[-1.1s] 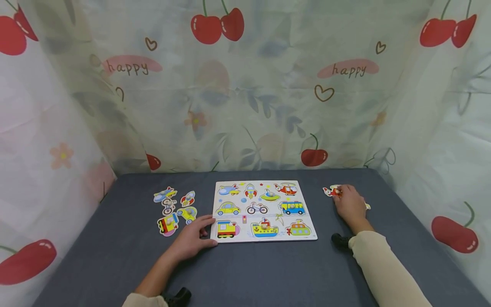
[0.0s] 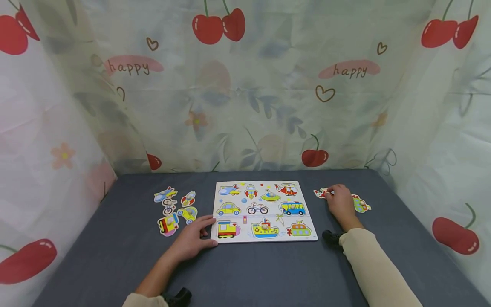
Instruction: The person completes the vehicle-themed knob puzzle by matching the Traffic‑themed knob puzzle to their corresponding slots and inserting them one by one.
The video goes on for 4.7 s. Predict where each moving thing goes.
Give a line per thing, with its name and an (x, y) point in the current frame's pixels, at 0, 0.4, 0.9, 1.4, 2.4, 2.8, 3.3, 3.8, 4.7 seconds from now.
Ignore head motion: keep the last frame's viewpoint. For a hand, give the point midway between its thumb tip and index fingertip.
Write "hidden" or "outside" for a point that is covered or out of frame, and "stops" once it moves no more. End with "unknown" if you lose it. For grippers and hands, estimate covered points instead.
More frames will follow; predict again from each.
red helicopter puzzle piece: (325, 193) (320, 192) (309, 189) (299, 186) (286, 189) stops
right hand: (325, 191) (321, 190) (311, 187) (299, 185) (286, 185) (285, 185) (285, 185) (285, 186) (288, 187)

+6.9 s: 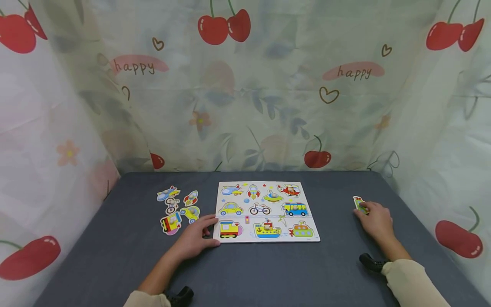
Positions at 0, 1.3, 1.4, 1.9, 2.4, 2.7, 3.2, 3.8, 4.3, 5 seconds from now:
green submarine puzzle piece: (362, 206) (361, 204) (361, 204) (361, 204) (361, 204) (359, 204) (352, 204) (340, 205) (333, 207) (327, 213)
right hand: (353, 204) (356, 202) (357, 202) (359, 202) (361, 202) (360, 201) (352, 200) (340, 200) (334, 201) (328, 208)

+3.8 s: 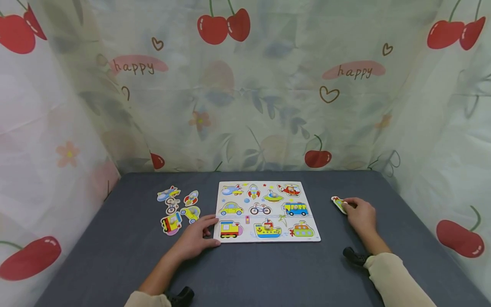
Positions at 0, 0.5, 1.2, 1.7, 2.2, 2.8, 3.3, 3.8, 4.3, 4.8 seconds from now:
green submarine puzzle piece: (341, 205) (334, 207) (328, 213) (321, 219) (312, 225) (305, 229) (303, 230) stops
right hand: (341, 199) (334, 201) (328, 207) (321, 212) (312, 218) (304, 221) (302, 223) (300, 224) stops

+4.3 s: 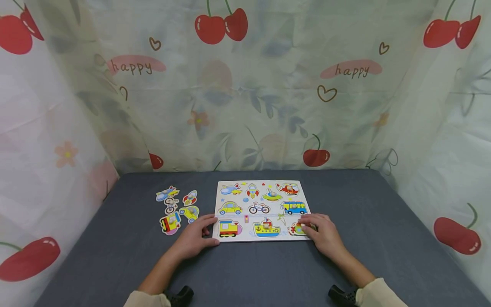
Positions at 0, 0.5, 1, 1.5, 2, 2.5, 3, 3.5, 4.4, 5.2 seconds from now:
left hand: (221, 227) (221, 227) (220, 227) (220, 227) (220, 227) (215, 218) (200, 207) (191, 200) (195, 194) (195, 196)
right hand: (298, 222) (296, 223) (296, 221) (301, 209) (304, 210) stops

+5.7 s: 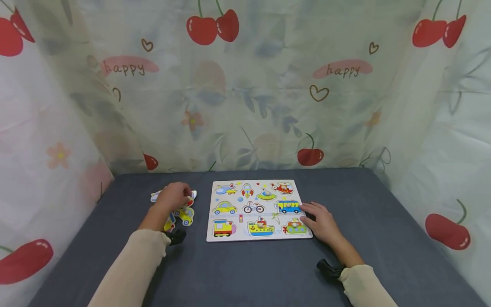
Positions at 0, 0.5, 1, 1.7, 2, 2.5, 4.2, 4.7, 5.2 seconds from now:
rocket puzzle piece: (190, 198) (201, 200) (211, 198) (220, 193) (227, 193) (231, 192) (246, 190) stops
left hand: (192, 196) (205, 198) (213, 196) (222, 190) (227, 192) (233, 189) (248, 188) (250, 189) (245, 188)

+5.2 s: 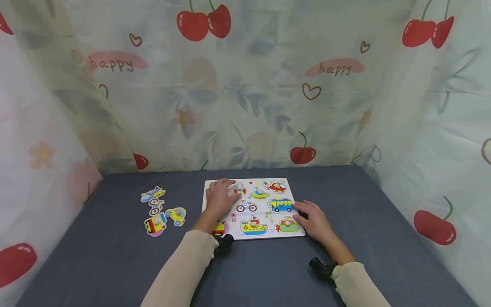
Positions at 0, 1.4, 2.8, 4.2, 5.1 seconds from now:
yellow car puzzle piece: (176, 215) (176, 215) (178, 214) (188, 214) (203, 213)
left hand: (238, 187) (215, 199) (186, 212) (191, 208) (205, 206)

